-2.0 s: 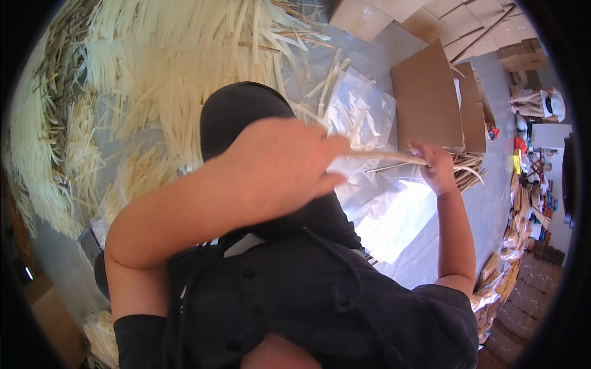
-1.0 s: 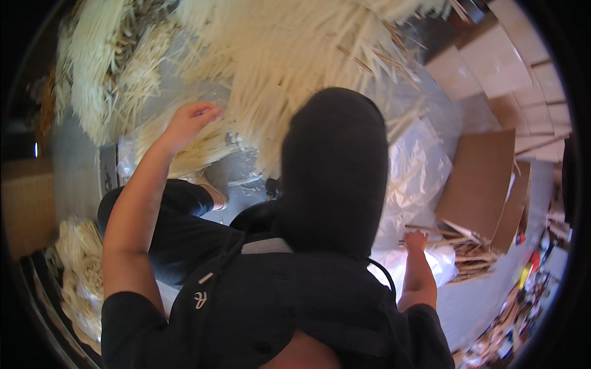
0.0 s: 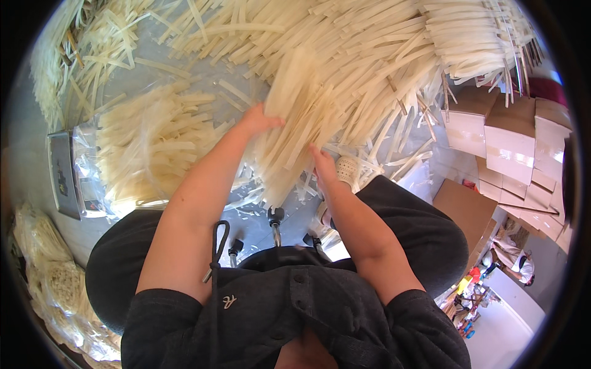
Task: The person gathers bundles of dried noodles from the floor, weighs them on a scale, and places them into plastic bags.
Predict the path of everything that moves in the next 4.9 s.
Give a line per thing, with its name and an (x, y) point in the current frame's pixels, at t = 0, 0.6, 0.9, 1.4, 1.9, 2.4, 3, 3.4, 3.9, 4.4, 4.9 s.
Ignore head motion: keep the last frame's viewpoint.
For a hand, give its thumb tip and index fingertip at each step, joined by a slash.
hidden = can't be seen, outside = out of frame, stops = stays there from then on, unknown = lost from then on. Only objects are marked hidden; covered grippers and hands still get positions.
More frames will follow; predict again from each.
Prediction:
bundle of dried flat noodles: (294, 122) (306, 132) (311, 133) (260, 137) (122, 161) (116, 176) (125, 181) (119, 185) (120, 177) (100, 189) hidden
clear plastic bag of noodles: (151, 146) (151, 146) (151, 146) (151, 146) (151, 146) (129, 153) (126, 151) (132, 155) (132, 153) (150, 153) (172, 146)
left hand: (283, 123)/(270, 107) (309, 156)/(291, 136) (315, 166)/(294, 130) (276, 143)/(292, 113) (163, 160)/(157, 138) (111, 151)/(115, 146) (117, 159)/(115, 153) (121, 199)/(118, 178) (119, 179)/(122, 170) (127, 170)/(129, 164) (140, 173)/(142, 165)
right hand: (312, 145)/(308, 150) (289, 140)/(330, 120) (307, 136)/(333, 121) (287, 130)/(298, 88) (183, 165)/(175, 108) (196, 175)/(167, 137) (205, 177)/(169, 146) (203, 161)/(168, 134) (198, 159)/(166, 130) (140, 195)/(124, 181) (188, 119)/(193, 97)

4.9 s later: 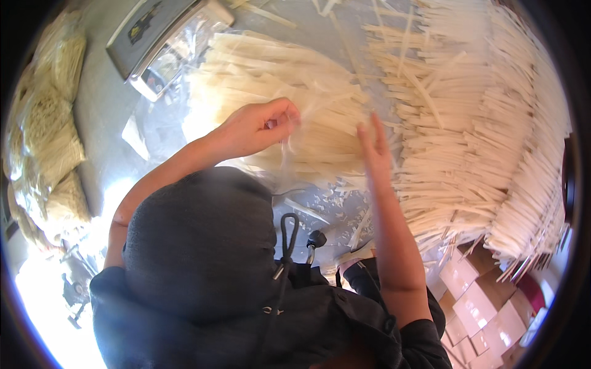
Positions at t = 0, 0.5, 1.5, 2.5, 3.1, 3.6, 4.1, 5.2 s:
clear plastic bag of noodles: (268, 101) (259, 105) (259, 105) (261, 99) (268, 97) (264, 92) (281, 89) (281, 89)
few loose noodle strands: hidden hidden (366, 142) (370, 141) (358, 154) (303, 121) hidden hidden
left hand: (293, 131)/(297, 125) (169, 56)/(167, 57) (281, 96)/(289, 65) (284, 108)/(282, 106) (289, 100)/(286, 97) (296, 108)/(295, 100) (202, 55)/(189, 37) (332, 157)/(330, 143)
right hand: (360, 130)/(373, 115) (383, 118)/(383, 113) (369, 111)/(375, 103) (373, 169)/(376, 166) (380, 173)/(381, 165) (314, 139)/(303, 123) (363, 157)/(374, 132) (507, 253)/(518, 259)

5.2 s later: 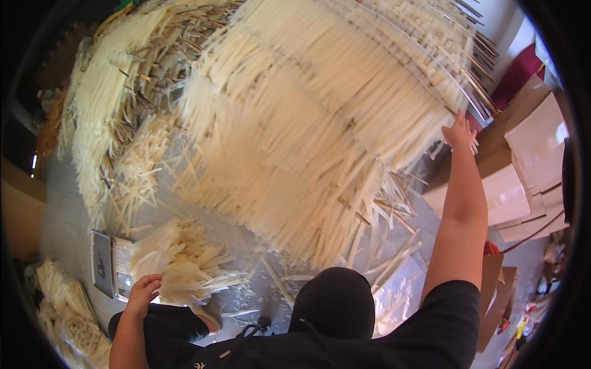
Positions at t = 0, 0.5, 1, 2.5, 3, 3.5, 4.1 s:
long wooden drying stick: (397, 60) (370, 61) (325, 77) (186, 241) (206, 240) (208, 236) (207, 230)
batch of folded dried noodles: (369, 97) (333, 106) (272, 151) (178, 314) (189, 309) (193, 301) (191, 302)
left hand: (158, 284)/(160, 278) (170, 287)/(173, 281) (167, 286)/(174, 277) (122, 268)/(132, 256) (142, 267)/(147, 251) (152, 253)/(157, 236) (146, 257)/(149, 236)
right hand: (446, 129)/(461, 109) (414, 131)/(420, 138) (417, 223)/(432, 242) outside (360, 365)/(363, 366) (361, 360)/(362, 363) (361, 359)/(363, 363)

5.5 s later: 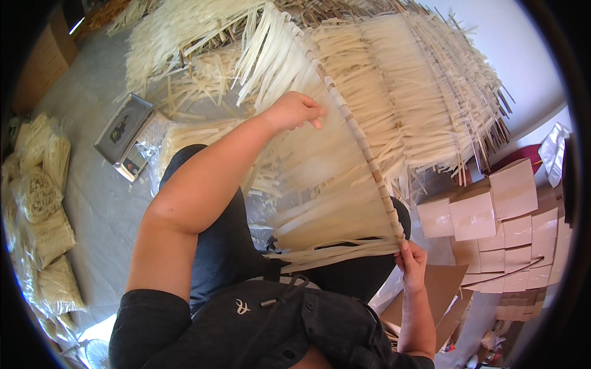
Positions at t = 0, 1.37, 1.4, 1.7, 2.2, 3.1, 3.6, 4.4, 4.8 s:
long wooden drying stick: (351, 120) (349, 114) (351, 117) (351, 116) (355, 126) (344, 108) (355, 66) (328, 154) (327, 149)
batch of folded dried noodles: (319, 152) (319, 154) (321, 157) (322, 158) (320, 164) (320, 147) (338, 104) (316, 162) (314, 159)
left hand: (325, 114)/(322, 116) (335, 131)/(336, 112) (335, 133)/(336, 113) (339, 128)/(336, 104) (319, 139)/(327, 131) (299, 37)/(284, 20) outside (293, 108)/(288, 117) (298, 108)/(291, 117)
right hand: (405, 243)/(398, 257) (409, 244)/(401, 258) (409, 245)/(402, 259) (409, 244)/(401, 258) (413, 247)/(406, 261) (419, 241)/(417, 253) (465, 180)/(477, 180) (415, 229)/(426, 227) (433, 234)/(424, 229)

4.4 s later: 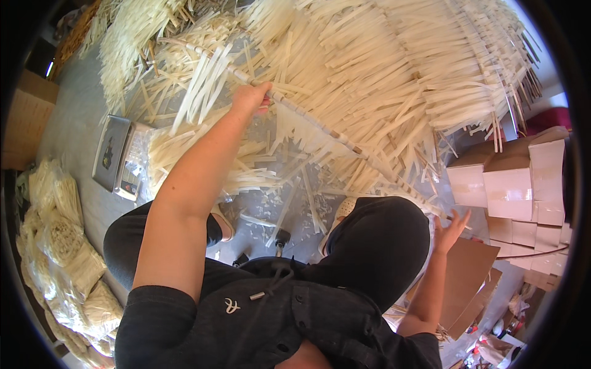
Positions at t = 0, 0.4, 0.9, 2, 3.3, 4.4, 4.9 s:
long wooden drying stick: (328, 132) (326, 125) (312, 124) (341, 146) (329, 126) (362, 176) (374, 200)
batch of folded dried noodles: (314, 146) (311, 146) (304, 145) (325, 159) (305, 162) (294, 148) (292, 144)
left hand: (270, 83)/(268, 94) (277, 82)/(271, 93) (192, 41)/(201, 45) (235, 75)/(255, 80) (299, 76)/(283, 93) (347, 165)/(347, 168) (329, 166)/(332, 169)
right hand: (443, 212)/(457, 209) (465, 218)/(454, 211) (462, 218)/(453, 218) (452, 211)/(437, 197) (380, 158)/(348, 162) (410, 225)/(412, 215) (440, 265)/(450, 265)

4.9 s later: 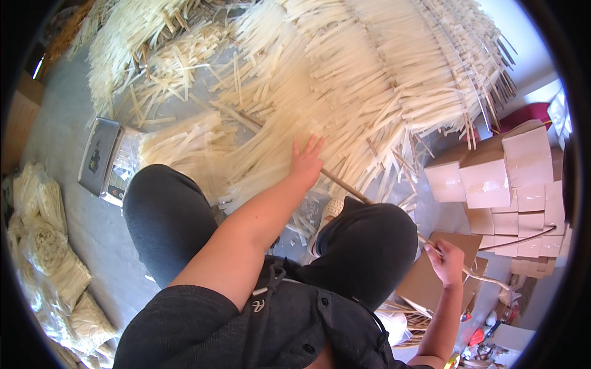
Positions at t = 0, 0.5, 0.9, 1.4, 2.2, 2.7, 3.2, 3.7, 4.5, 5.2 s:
long wooden drying stick: (360, 196) (373, 181) (413, 208) (437, 237) (409, 350) (406, 313) hidden hidden hidden hidden
batch of folded dried noodles: (277, 152) (265, 137) (264, 143) (277, 149) (277, 149) (277, 149) (277, 149) (268, 155) (294, 112) (297, 92)
left hand: (316, 168)/(319, 171) (296, 145)/(299, 142) (296, 145)/(299, 135) (324, 141)/(327, 136) (376, 189)/(379, 183) (269, 133)/(273, 131) (249, 133)/(242, 129) (253, 139)/(233, 137) (291, 122)/(263, 104) (306, 100)/(301, 79)
right hand: (428, 250)/(437, 249) (393, 196)/(403, 198) (495, 276)/(504, 278) (500, 329)/(510, 324) (402, 337)/(405, 328) (388, 312)/(389, 302) (355, 131)/(345, 127) (267, 140)/(283, 141) (275, 104)/(285, 95) (311, 84)/(342, 58)

